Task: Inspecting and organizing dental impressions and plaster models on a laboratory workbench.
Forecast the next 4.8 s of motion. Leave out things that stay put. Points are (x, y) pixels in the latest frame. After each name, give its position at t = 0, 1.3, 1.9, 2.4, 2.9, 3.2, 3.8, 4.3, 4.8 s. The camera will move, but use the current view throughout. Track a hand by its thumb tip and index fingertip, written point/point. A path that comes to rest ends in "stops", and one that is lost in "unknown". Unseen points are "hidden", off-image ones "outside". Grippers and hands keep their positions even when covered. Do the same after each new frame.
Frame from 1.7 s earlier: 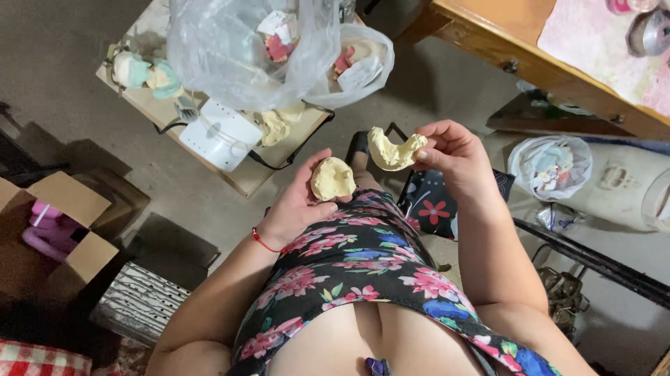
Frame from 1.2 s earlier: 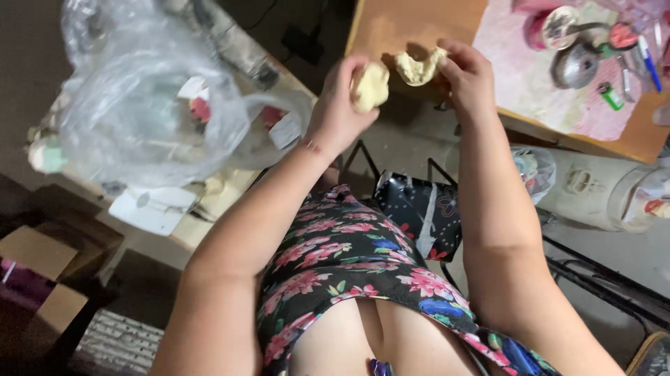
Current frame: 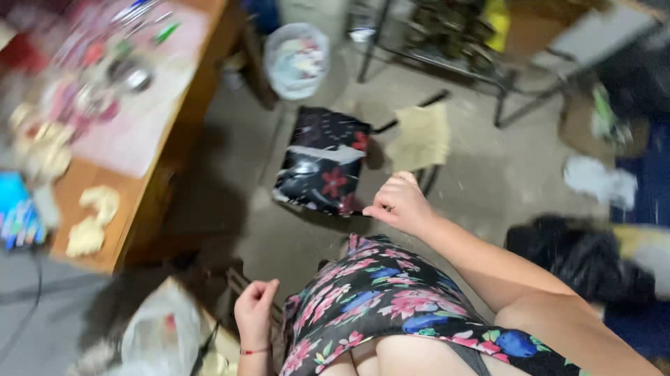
left hand: (277, 283)/(273, 292) outside outside outside outside outside outside outside outside
right hand: (364, 211)/(381, 211) outside outside outside outside outside outside outside outside

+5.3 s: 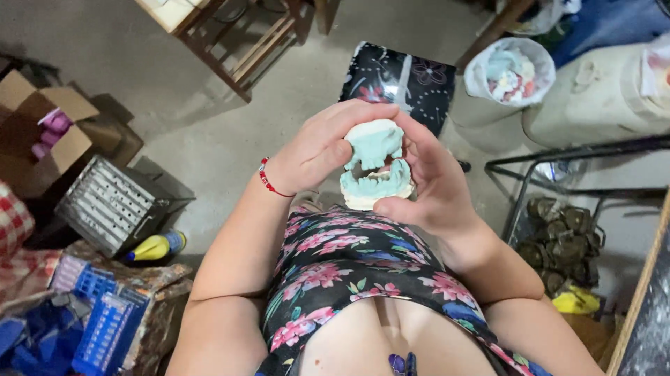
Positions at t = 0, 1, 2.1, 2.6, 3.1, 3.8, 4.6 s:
green dental models on a metal articulator: (376, 164) outside outside outside outside outside outside
left hand: (345, 144)/(393, 108) outside outside outside outside outside outside
right hand: (361, 212)/(390, 113) outside outside outside outside (411, 68)/(414, 69) (435, 101)/(435, 100)

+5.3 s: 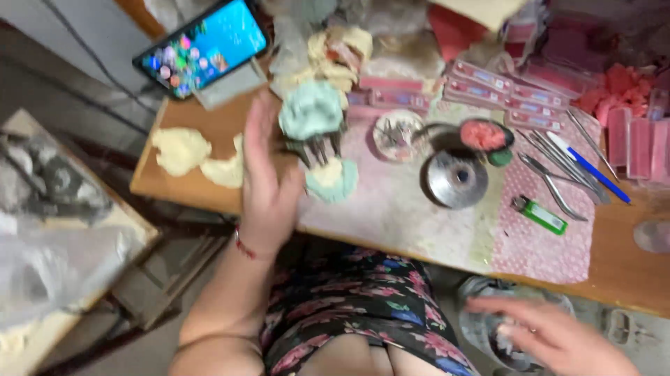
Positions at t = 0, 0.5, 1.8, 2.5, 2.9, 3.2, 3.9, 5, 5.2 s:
small translucent plastic bag: hidden hidden hidden (90, 258) (90, 258) (90, 258) (122, 241) (120, 238) (107, 240)
left hand: (297, 166)/(257, 104) (295, 169)/(245, 120) (244, 217)/(216, 185) (190, 200)/(184, 181) (233, 206)/(217, 186) (99, 284)/(83, 274) (110, 292)/(102, 294) (78, 256)/(75, 244) (76, 256)/(68, 247)
right hand: (497, 324)/(471, 301) (479, 239)/(479, 227) (494, 218)/(498, 215) (351, 248)/(355, 228) (357, 228)/(363, 216) (372, 243)/(378, 225) (123, 250)/(134, 243) (102, 271)/(103, 260) (95, 266)/(94, 263)

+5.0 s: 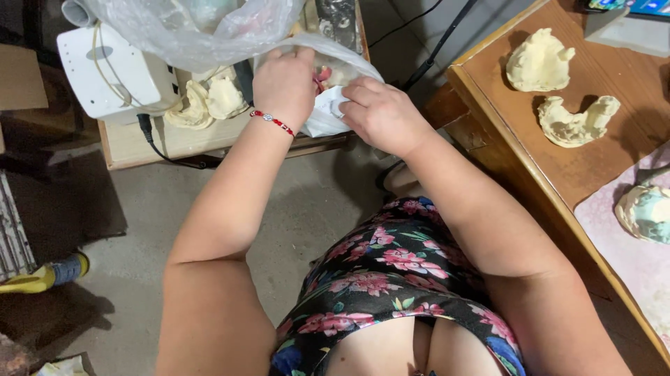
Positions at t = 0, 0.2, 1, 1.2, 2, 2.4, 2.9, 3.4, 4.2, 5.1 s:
round yellow plaster dental cast: (539, 62) (539, 62) (539, 62) (533, 55) outside outside outside (633, 258) outside outside
small translucent plastic bag: (330, 89) (323, 82) (294, 64) stops
small purple dental plate: hidden hidden (582, 190) outside outside outside outside outside outside outside
left hand: (302, 80)/(307, 67) (307, 79)/(306, 66) (532, 164)/(574, 101) (508, 102)/(562, 2) (648, 279)/outside outside (638, 313)/outside (613, 292)/(667, 233) (644, 345)/outside outside
right hand: (339, 115)/(344, 106) (343, 108)/(341, 104) (597, 209)/(612, 191) outside (648, 311)/outside (592, 255)/(644, 234) outside (616, 259)/outside outside outside

